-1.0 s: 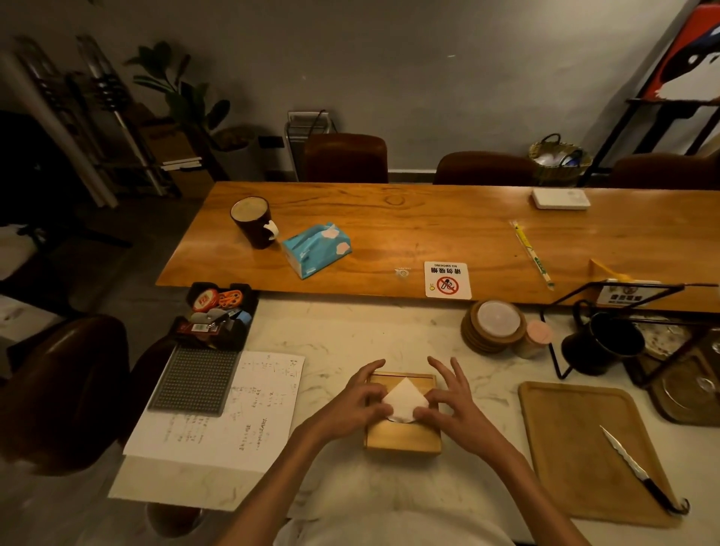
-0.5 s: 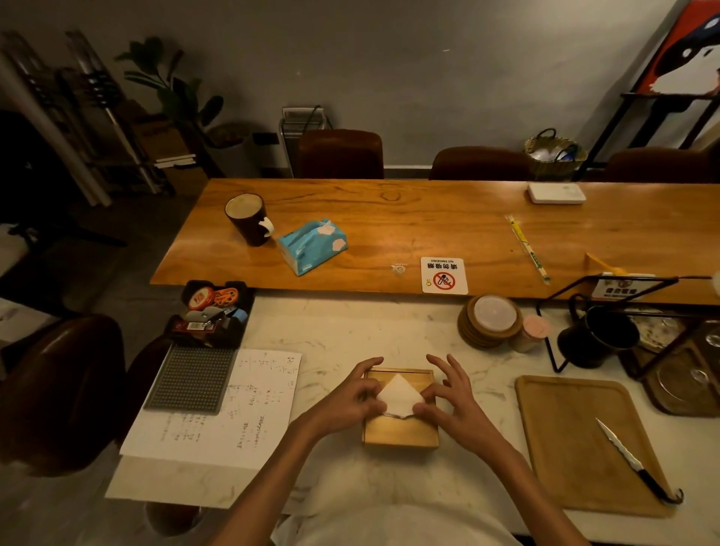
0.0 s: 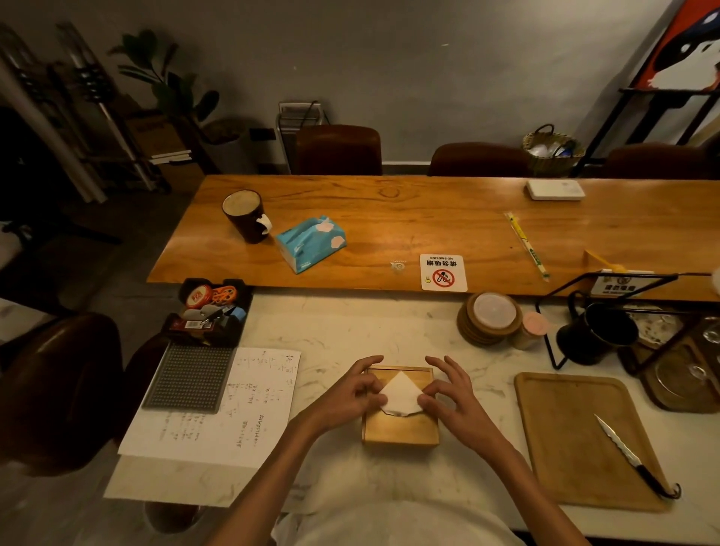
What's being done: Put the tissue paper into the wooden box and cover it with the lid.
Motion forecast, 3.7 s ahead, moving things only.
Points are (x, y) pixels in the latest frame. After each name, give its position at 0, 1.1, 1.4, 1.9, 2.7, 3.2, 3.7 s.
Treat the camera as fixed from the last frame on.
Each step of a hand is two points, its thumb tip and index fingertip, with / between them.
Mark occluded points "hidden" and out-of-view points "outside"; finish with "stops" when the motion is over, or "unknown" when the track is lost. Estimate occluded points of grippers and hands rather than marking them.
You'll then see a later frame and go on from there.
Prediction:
wooden tissue box with lid and white tissue: (401, 406) (401, 406) (401, 406) (400, 400) (373, 313) (374, 307) (373, 306)
left hand: (388, 397)/(382, 401) (384, 394)/(382, 395) (383, 393)/(383, 392) (366, 373)/(385, 377) (344, 289)/(367, 295) (356, 300)/(339, 285) (353, 331)/(339, 317)
right hand: (418, 400)/(418, 404) (420, 397)/(419, 400) (422, 397)/(418, 398) (447, 377)/(425, 381) (411, 295)/(391, 293) (400, 298)/(408, 294) (389, 332)/(403, 304)

